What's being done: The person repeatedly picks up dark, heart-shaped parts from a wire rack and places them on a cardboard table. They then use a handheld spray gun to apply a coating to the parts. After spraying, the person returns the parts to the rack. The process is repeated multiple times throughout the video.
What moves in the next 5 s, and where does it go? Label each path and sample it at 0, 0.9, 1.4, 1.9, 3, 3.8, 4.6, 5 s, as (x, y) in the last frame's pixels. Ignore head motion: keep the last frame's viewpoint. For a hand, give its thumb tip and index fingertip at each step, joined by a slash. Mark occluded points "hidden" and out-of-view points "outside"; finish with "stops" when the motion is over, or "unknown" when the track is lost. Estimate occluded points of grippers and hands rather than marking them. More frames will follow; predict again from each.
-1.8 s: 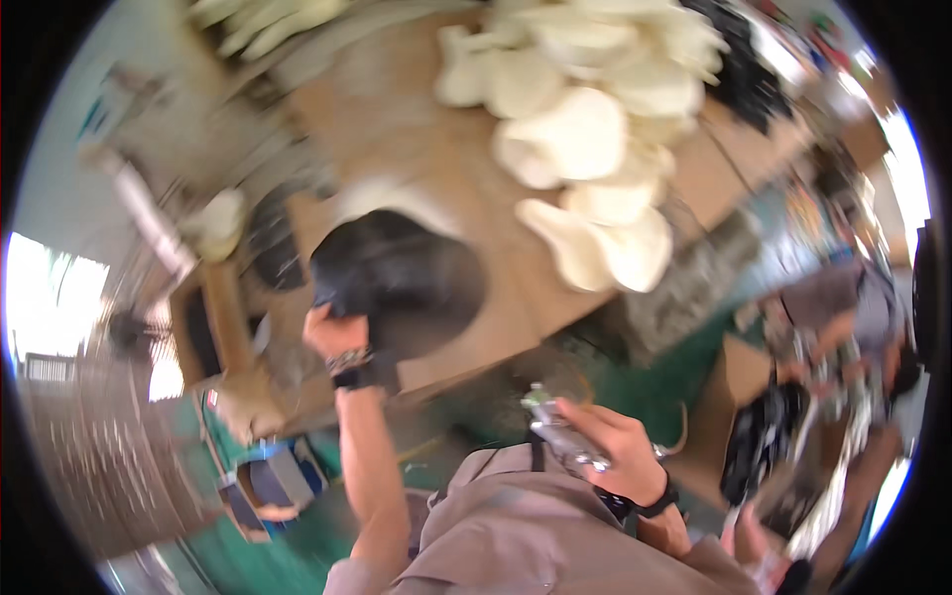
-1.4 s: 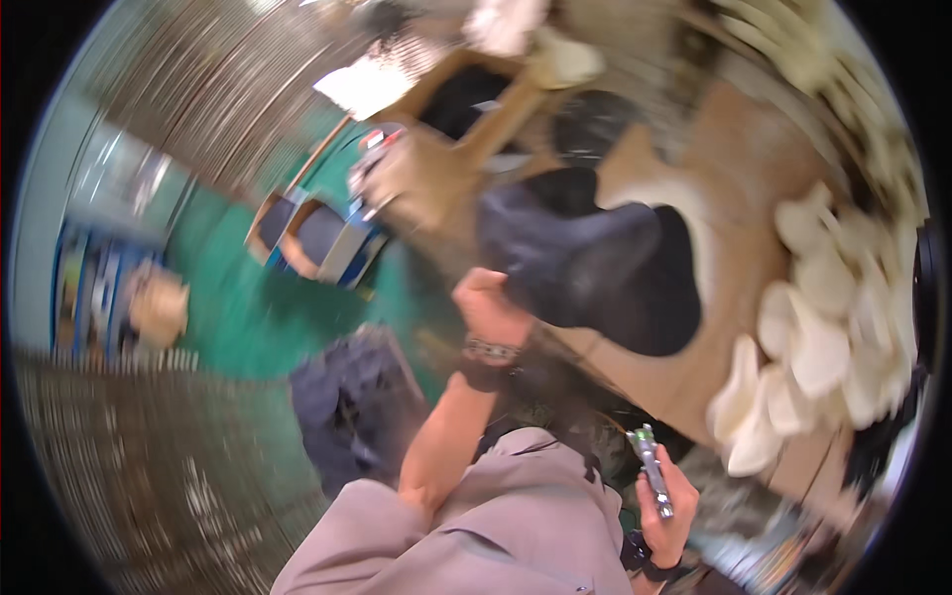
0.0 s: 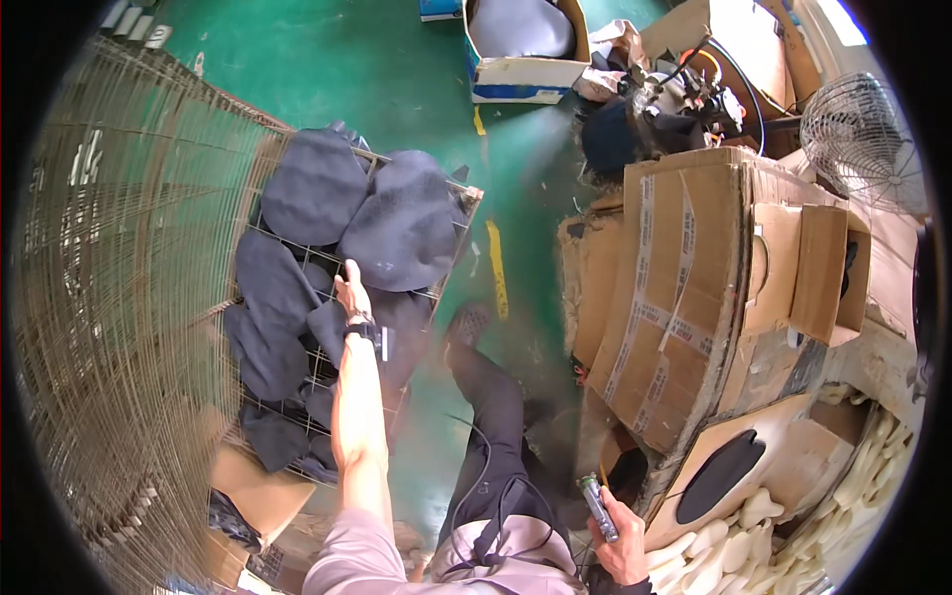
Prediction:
metal spray gun: (598, 507) (628, 538) (643, 582) outside outside outside outside outside
left hand: (351, 258)/(342, 271) (219, 374)/(187, 370) (489, 429)/(480, 407) (499, 419)/(501, 415) (534, 392)/(532, 385) (524, 393)/(521, 389) (534, 386)/(538, 378) (552, 382)/(548, 369)
right hand: (594, 522)/(604, 490) (623, 550)/(629, 526) (635, 590)/(656, 571) outside outside outside outside outside

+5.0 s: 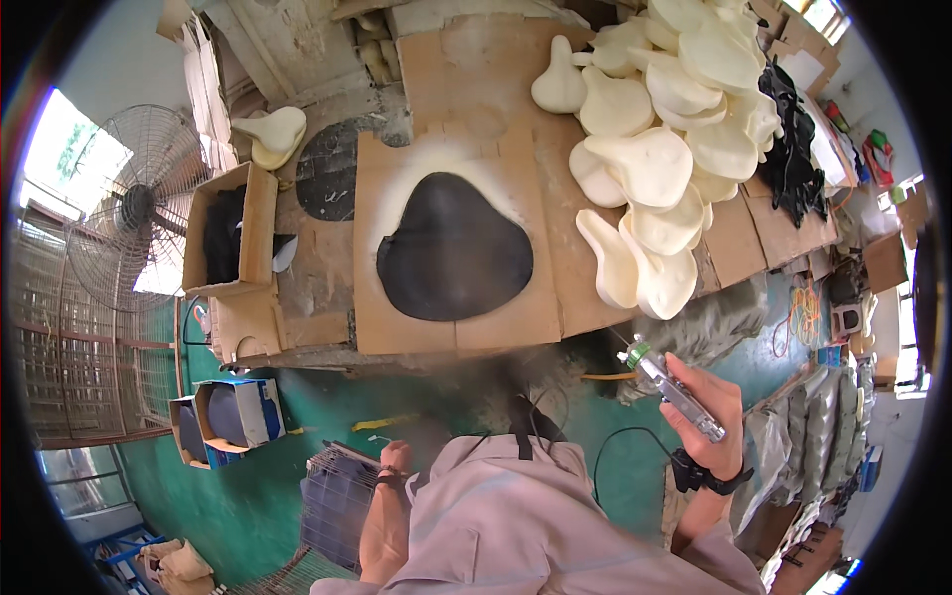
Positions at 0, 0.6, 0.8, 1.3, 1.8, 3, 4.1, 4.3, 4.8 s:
metal spray gun: (672, 391) (626, 416) (650, 418) (657, 412) (653, 407) (472, 485) (353, 531) (376, 527) (588, 465)
dark saddle cover: (454, 253) (454, 253) (454, 253) (461, 250) (449, 252) (345, 505) (323, 534) stops
left hand: (407, 444)/(405, 440) (399, 333)/(396, 331) (409, 304)/(401, 299) (404, 298)/(393, 290) (410, 292)/(409, 296) (350, 537)/(349, 532) (371, 562)/(378, 562) (407, 504)/(407, 504) (422, 484)/(416, 478)
right hand: (668, 409)/(674, 355) (633, 430)/(626, 381) (664, 441)/(650, 388) (653, 430)/(661, 383) (649, 423)/(659, 374) (481, 493)/(451, 470) (358, 536)/(345, 523) (384, 535)/(364, 516) (592, 482)/(589, 444)

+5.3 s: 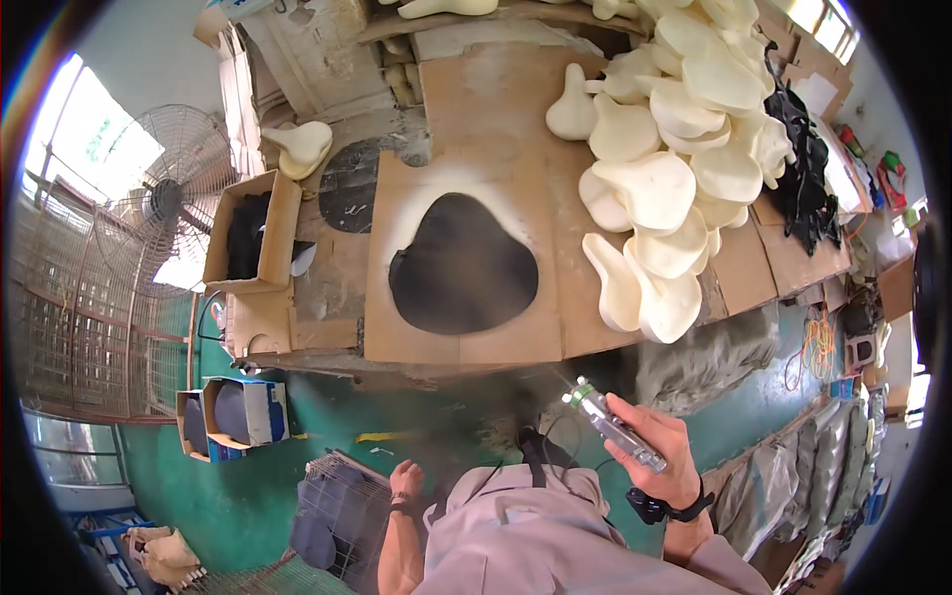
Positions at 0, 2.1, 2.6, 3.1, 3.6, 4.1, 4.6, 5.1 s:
metal spray gun: (613, 425) (616, 389) (622, 428) (636, 417) (635, 444) (645, 430) (624, 428) (563, 431)
dark saddle cover: (463, 271) (463, 271) (463, 271) (463, 271) (463, 271) (470, 265) (401, 151) (293, 450)
left hand: (414, 464)/(409, 458) (411, 462)/(411, 456) (415, 466)/(413, 460) (405, 428)/(405, 422) (416, 324)/(405, 315) (414, 285)/(414, 288) (320, 187)/(325, 154) (315, 476)/(305, 451)
right hand: (611, 444)/(614, 398) (616, 417)/(615, 365) (631, 446)/(621, 397) (626, 434)/(633, 391) (635, 460)/(643, 413) (639, 446)/(650, 404) (624, 445)/(628, 403) (572, 444)/(551, 415)

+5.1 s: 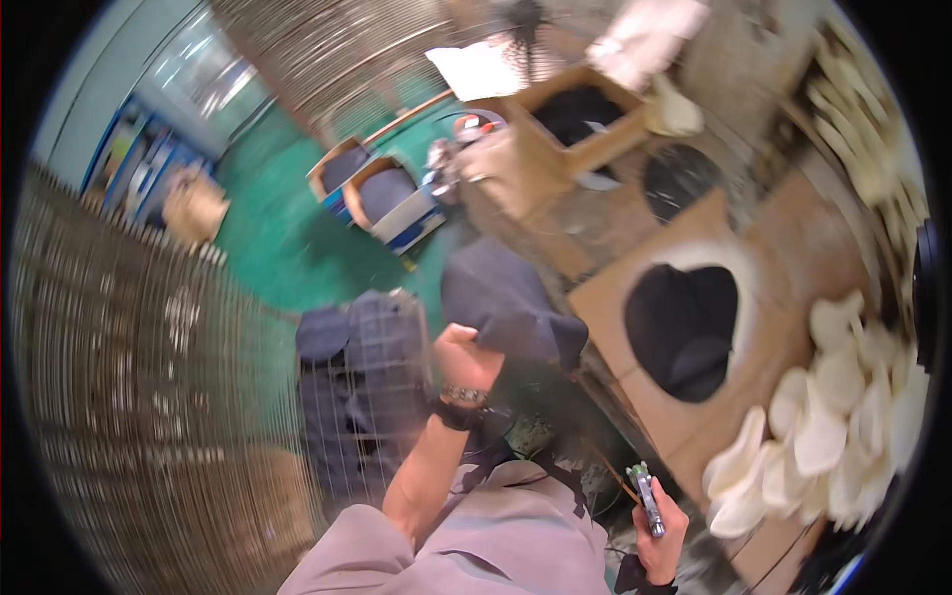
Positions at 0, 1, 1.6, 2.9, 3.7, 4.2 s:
metal spray gun: (647, 500) (431, 371) hidden (702, 529) (684, 526) (718, 528)
dark saddle cover: (509, 305) (281, 379) (305, 358) hidden hidden hidden
left hand: (469, 330)/(485, 305) (303, 415)/(308, 413) (449, 377)/(449, 366) (555, 392)/(556, 392) (570, 353)/(585, 343) (620, 348)/(642, 335)
right hand: (640, 513)/(654, 483) (432, 383)/(431, 361) (512, 433)/(522, 394) (685, 538)/(723, 516) (670, 544)/(705, 508) (702, 535)/(738, 514)

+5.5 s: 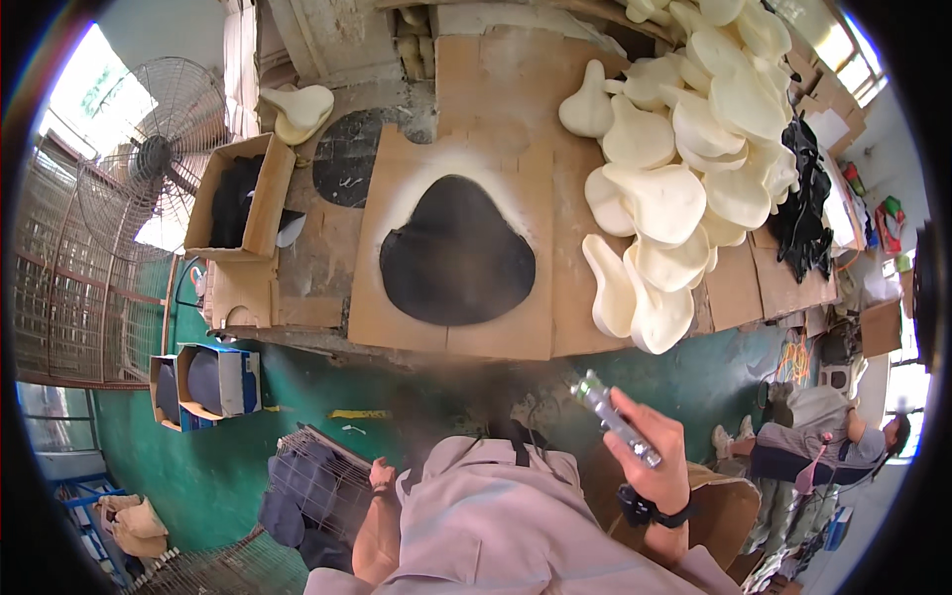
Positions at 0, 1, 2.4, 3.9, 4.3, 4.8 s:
metal spray gun: (614, 419) (620, 447) (649, 443) (504, 288) (490, 394) (450, 439)
dark saddle cover: (457, 257) (457, 257) (457, 258) (294, 259) (330, 516) (371, 588)
left hand: (390, 465)/(381, 456) (386, 453)/(381, 443) (404, 310)/(397, 298) (246, 313)/(243, 275) (333, 560)/(318, 545) outside
right hand: (611, 440)/(617, 391) (623, 461)/(624, 414) (642, 463)/(653, 415) (502, 304)/(502, 285) (501, 405)/(479, 389) (464, 450)/(441, 435)

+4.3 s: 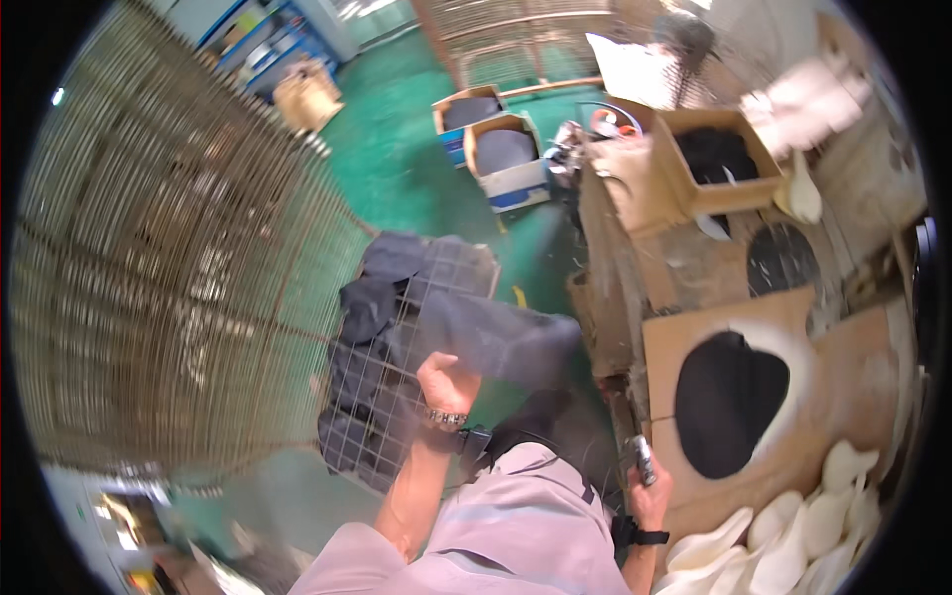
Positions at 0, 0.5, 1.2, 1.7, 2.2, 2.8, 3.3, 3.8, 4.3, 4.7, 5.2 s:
metal spray gun: (643, 460) (599, 437) (491, 378) (527, 410) (654, 543) (679, 558) (653, 552) outside (690, 567) (674, 571) (680, 571)
dark saddle cover: (491, 339) (368, 366) (339, 368) (339, 368) hidden hidden hidden hidden hidden hidden hidden
left hand: (453, 355)/(464, 336) (354, 386)/(354, 385) (333, 400)/(344, 403) (474, 380)/(473, 376) (498, 376)/(500, 369) (570, 360)/(571, 354) (508, 364)/(516, 361) (549, 360)/(549, 356) (527, 361)/(527, 357) (522, 359)/(524, 362) (531, 362)/(533, 357)
right hand: (636, 472)/(644, 449) (592, 453)/(598, 427) (490, 391)/(490, 372) (520, 421)/(528, 397) (634, 546)/(673, 534) (663, 562)/(703, 553) (633, 563)/(675, 547) outside/(667, 591) (679, 564)/(711, 560) (656, 571)/(694, 563) (659, 571)/(701, 562)

